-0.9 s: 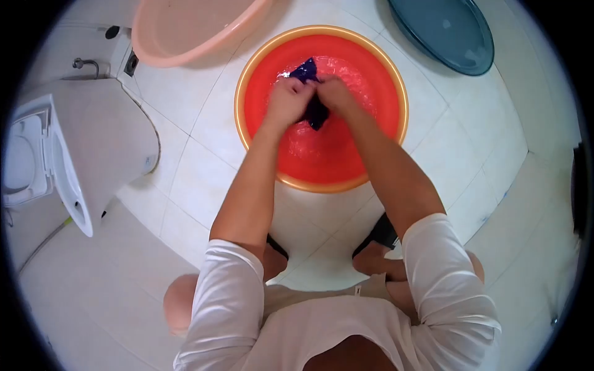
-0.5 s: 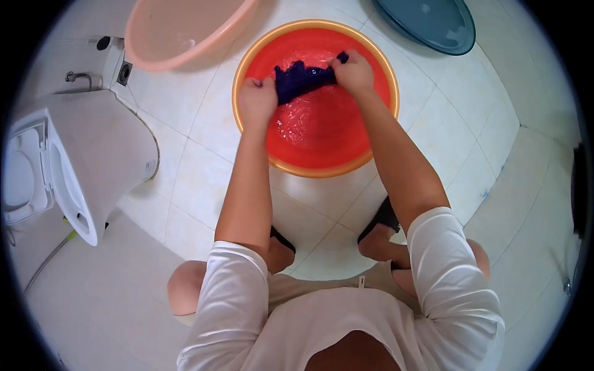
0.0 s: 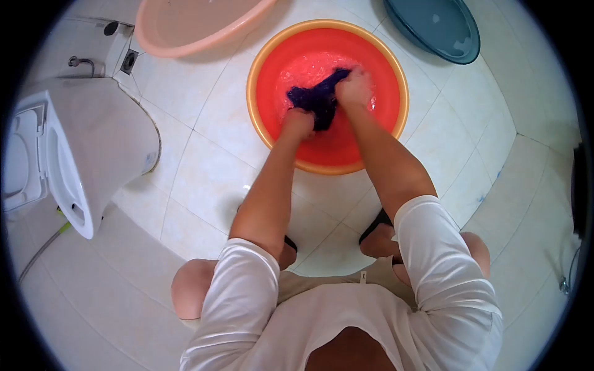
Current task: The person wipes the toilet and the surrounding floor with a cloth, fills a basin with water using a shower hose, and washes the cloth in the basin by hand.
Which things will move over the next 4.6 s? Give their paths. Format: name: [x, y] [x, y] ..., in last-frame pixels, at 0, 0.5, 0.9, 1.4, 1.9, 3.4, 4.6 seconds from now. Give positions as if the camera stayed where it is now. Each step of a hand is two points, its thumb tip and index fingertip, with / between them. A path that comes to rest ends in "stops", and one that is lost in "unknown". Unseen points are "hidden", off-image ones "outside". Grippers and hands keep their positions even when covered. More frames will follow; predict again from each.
dark purple cloth: [318, 96] [298, 93] [313, 97] [321, 87] [319, 82] [312, 106] [324, 100]
left hand: [317, 114]/[312, 114] [283, 77]/[307, 83] [312, 89]/[323, 94] [309, 96]/[304, 106] [307, 99]/[320, 115] [313, 108]/[316, 114] [316, 91]/[320, 97]
right hand: [342, 81]/[348, 71] [285, 113]/[294, 115] [321, 80]/[324, 89] [332, 79]/[338, 79] [334, 89]/[339, 80] [321, 90]/[333, 86] [330, 76]/[335, 76]

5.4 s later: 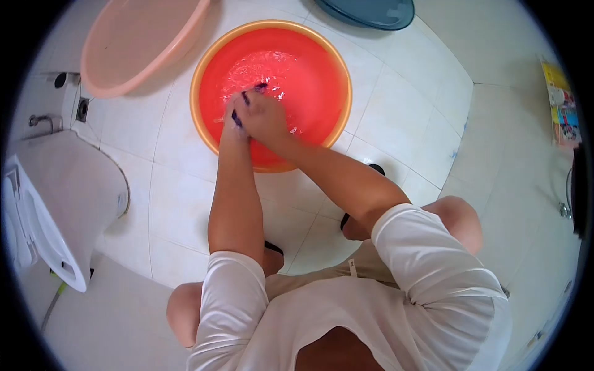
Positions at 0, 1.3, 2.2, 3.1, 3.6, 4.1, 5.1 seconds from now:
dark purple cloth: [245, 104] [255, 107] [296, 107] [269, 102] [286, 99] [251, 119] [276, 108]
left hand: [241, 80]/[257, 89] [241, 95]/[251, 99] [310, 96]/[305, 78] [275, 74]/[279, 87] [272, 108]/[306, 81] [241, 112]/[247, 103] [260, 108]/[286, 92]
right hand: [237, 98]/[249, 107] [256, 97]/[267, 96] [315, 65]/[283, 82] [255, 119]/[258, 119] [263, 114]/[263, 107] [233, 150]/[250, 149] [266, 125]/[267, 122]

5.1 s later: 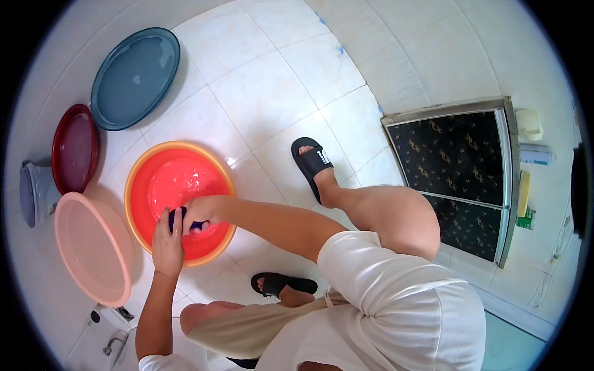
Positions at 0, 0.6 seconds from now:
dark purple cloth: [181, 221] [185, 235]
left hand: [176, 230]/[172, 210] [177, 239]/[175, 234]

